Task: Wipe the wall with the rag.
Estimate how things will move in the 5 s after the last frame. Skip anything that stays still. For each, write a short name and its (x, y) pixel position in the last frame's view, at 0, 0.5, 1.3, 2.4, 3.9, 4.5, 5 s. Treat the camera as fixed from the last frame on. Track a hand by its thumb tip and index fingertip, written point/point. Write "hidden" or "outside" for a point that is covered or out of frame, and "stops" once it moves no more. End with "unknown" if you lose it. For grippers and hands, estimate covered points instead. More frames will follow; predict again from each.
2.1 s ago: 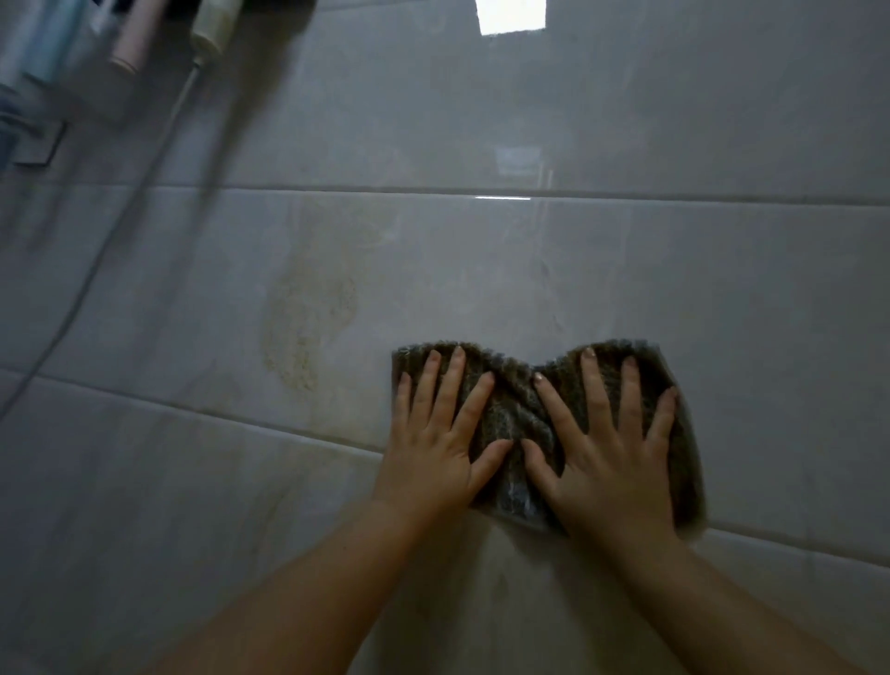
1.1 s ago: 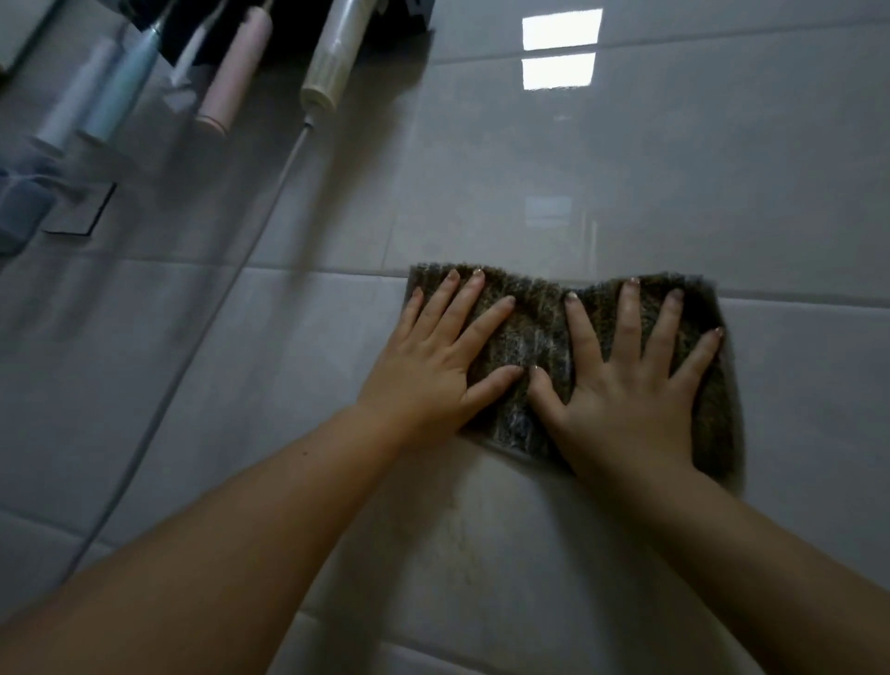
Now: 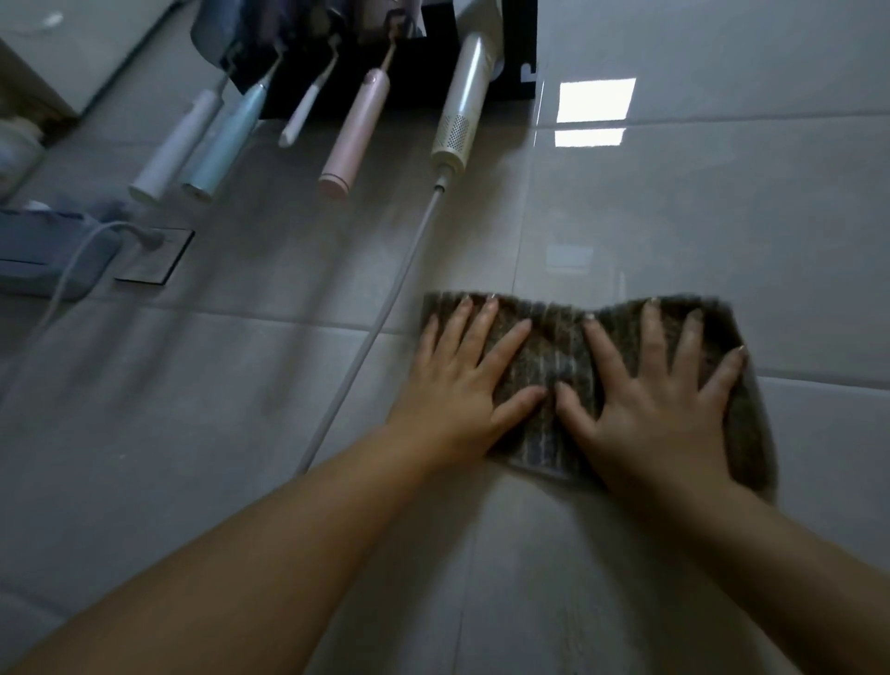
gray striped rag: (584, 390) (532, 428) outside outside outside outside outside
left hand: (539, 379)/(520, 306) (482, 435)/(474, 355) (585, 673)/(564, 558) outside/(330, 626) outside outside outside
right hand: (562, 379)/(593, 315) (512, 435)/(541, 362) outside/(665, 578) outside/(404, 653) outside outside outside

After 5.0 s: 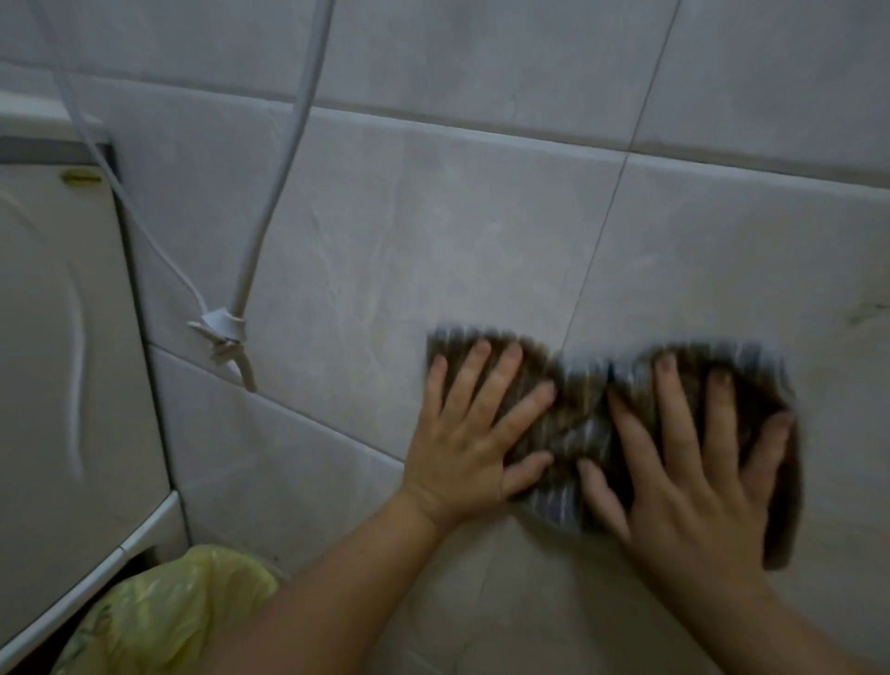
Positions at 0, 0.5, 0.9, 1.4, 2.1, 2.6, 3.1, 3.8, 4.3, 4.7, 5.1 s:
gray striped rag: (605, 443) (493, 454) (620, 508) (784, 499) (874, 337) outside (869, 385) (715, 560) outside outside outside
left hand: (547, 425)/(541, 357) (464, 445)/(448, 386) (572, 493)/(564, 430) (748, 471)/(727, 386) (799, 327)/(804, 219) outside (783, 382)/(782, 273) (685, 561)/(666, 481) outside outside outside
right hand: (590, 438)/(623, 384) (501, 478)/(509, 429) (613, 527)/(631, 479) (785, 519)/(804, 446) (887, 378)/outside outside (856, 424)/outside (732, 604)/(750, 536) outside outside outside

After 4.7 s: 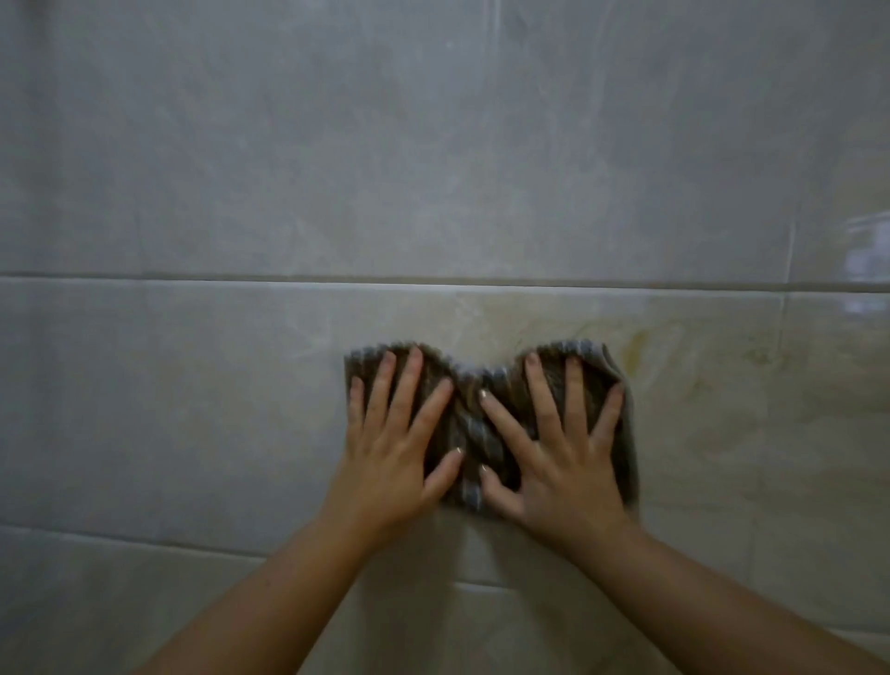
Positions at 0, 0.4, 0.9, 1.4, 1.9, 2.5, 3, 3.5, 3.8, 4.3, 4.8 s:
gray striped rag: (487, 429) (565, 384) (572, 351) (638, 362) (642, 440) (492, 500) (508, 530) (649, 446) (568, 491) (674, 473) (555, 514)
left hand: (455, 441)/(443, 371) (541, 382)/(526, 320) (561, 355)/(543, 288) (627, 368)/(611, 299) (622, 451)/(611, 383) (471, 504)/(458, 446) (497, 535)/(472, 479) (616, 456)/(607, 386) (552, 499)/(536, 435) (651, 474)/(635, 404) (530, 518)/(523, 454)
right hand: (486, 454)/(489, 378) (580, 386)/(600, 324) (592, 361)/(605, 295) (647, 370)/(659, 305) (648, 450)/(669, 390) (493, 510)/(497, 455) (521, 540)/(515, 492) (651, 448)/(669, 390) (584, 497)/(589, 441) (677, 463)/(681, 406) (563, 518)/(566, 464)

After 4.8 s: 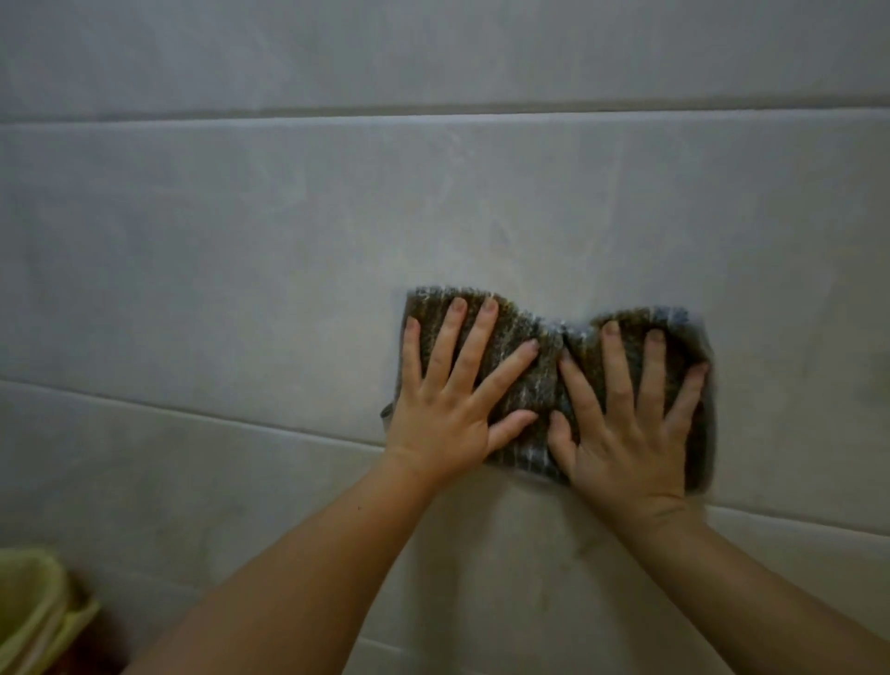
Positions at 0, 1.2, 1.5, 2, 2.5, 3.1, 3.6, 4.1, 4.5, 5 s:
gray striped rag: (553, 397) (836, 366) (858, 404) outside outside outside outside outside outside outside
left hand: (526, 401)/(523, 332) (805, 380)/(810, 299) (818, 439)/(810, 349) outside outside outside outside outside outside outside
right hand: (562, 402)/(570, 344) (867, 340)/outside (864, 395)/outside outside outside outside outside outside outside outside

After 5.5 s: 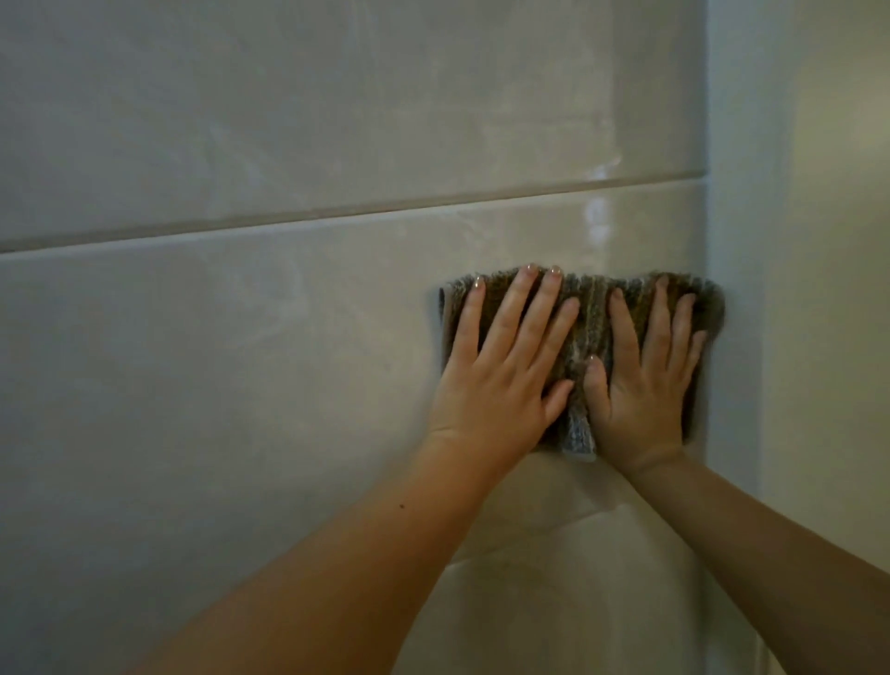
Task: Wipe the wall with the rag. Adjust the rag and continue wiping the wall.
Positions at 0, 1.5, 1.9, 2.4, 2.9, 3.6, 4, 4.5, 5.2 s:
gray striped rag: (581, 359) (355, 548) (519, 499) (578, 355) (536, 467) (563, 512) (460, 593) outside outside
left hand: (559, 376)/(555, 294) (337, 577)/(308, 508) (494, 524)/(487, 454) (548, 370)/(545, 286) (512, 487)/(516, 416) (537, 527)/(552, 464) (404, 601)/(420, 540) outside outside
right hand: (589, 351)/(617, 292) (375, 542)/(357, 487) (527, 487)/(529, 433) (585, 349)/(614, 285) (545, 461)/(550, 398) (583, 509)/(609, 457) (482, 618)/(506, 540) outside outside

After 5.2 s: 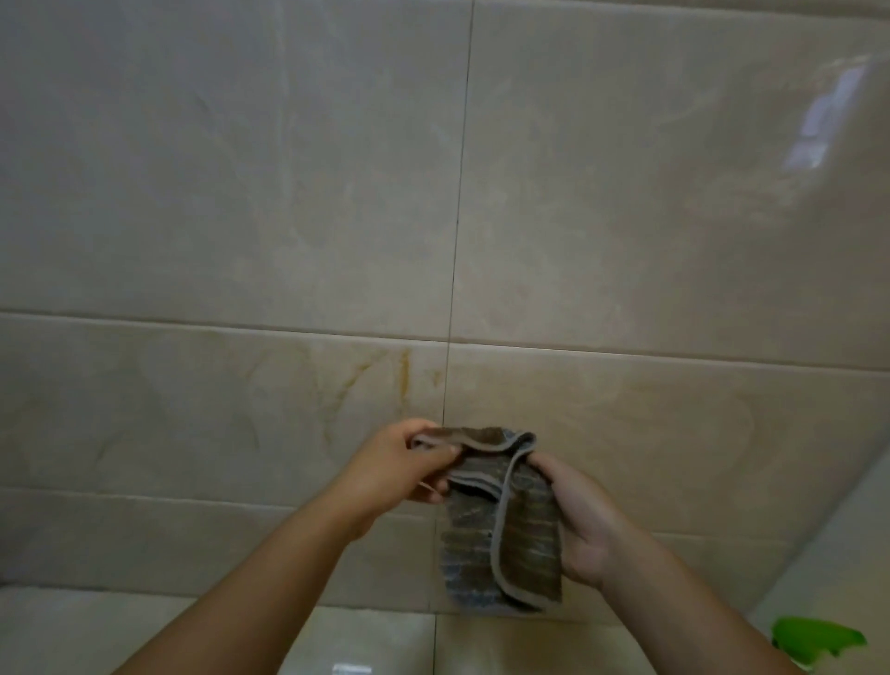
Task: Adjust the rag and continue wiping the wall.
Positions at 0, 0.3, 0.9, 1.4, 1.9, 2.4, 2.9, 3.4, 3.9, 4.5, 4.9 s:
gray striped rag: (501, 515) (481, 505) (503, 483) (507, 499) (507, 468) (517, 489) (556, 569) (531, 524) (549, 491) (670, 422) (655, 163)
left hand: (458, 445)/(458, 437) (444, 412)/(430, 413) (479, 441)/(482, 442) (504, 441)/(498, 462) (397, 392)/(418, 403) (390, 400)/(402, 387) (472, 410)/(464, 409) (517, 470)/(522, 447) (571, 414)/(574, 385) (651, 400)/(714, 401) (447, 302)/(465, 246)
right hand: (514, 461)/(481, 483) (503, 471)/(463, 478) (521, 442)/(488, 447) (541, 440)/(505, 439) (602, 457)/(600, 450) (655, 447)/(626, 460) (557, 510)/(590, 537) (578, 428)/(558, 439) (583, 441)/(548, 417) (667, 341)/(631, 345) (578, 189)/(632, 135)

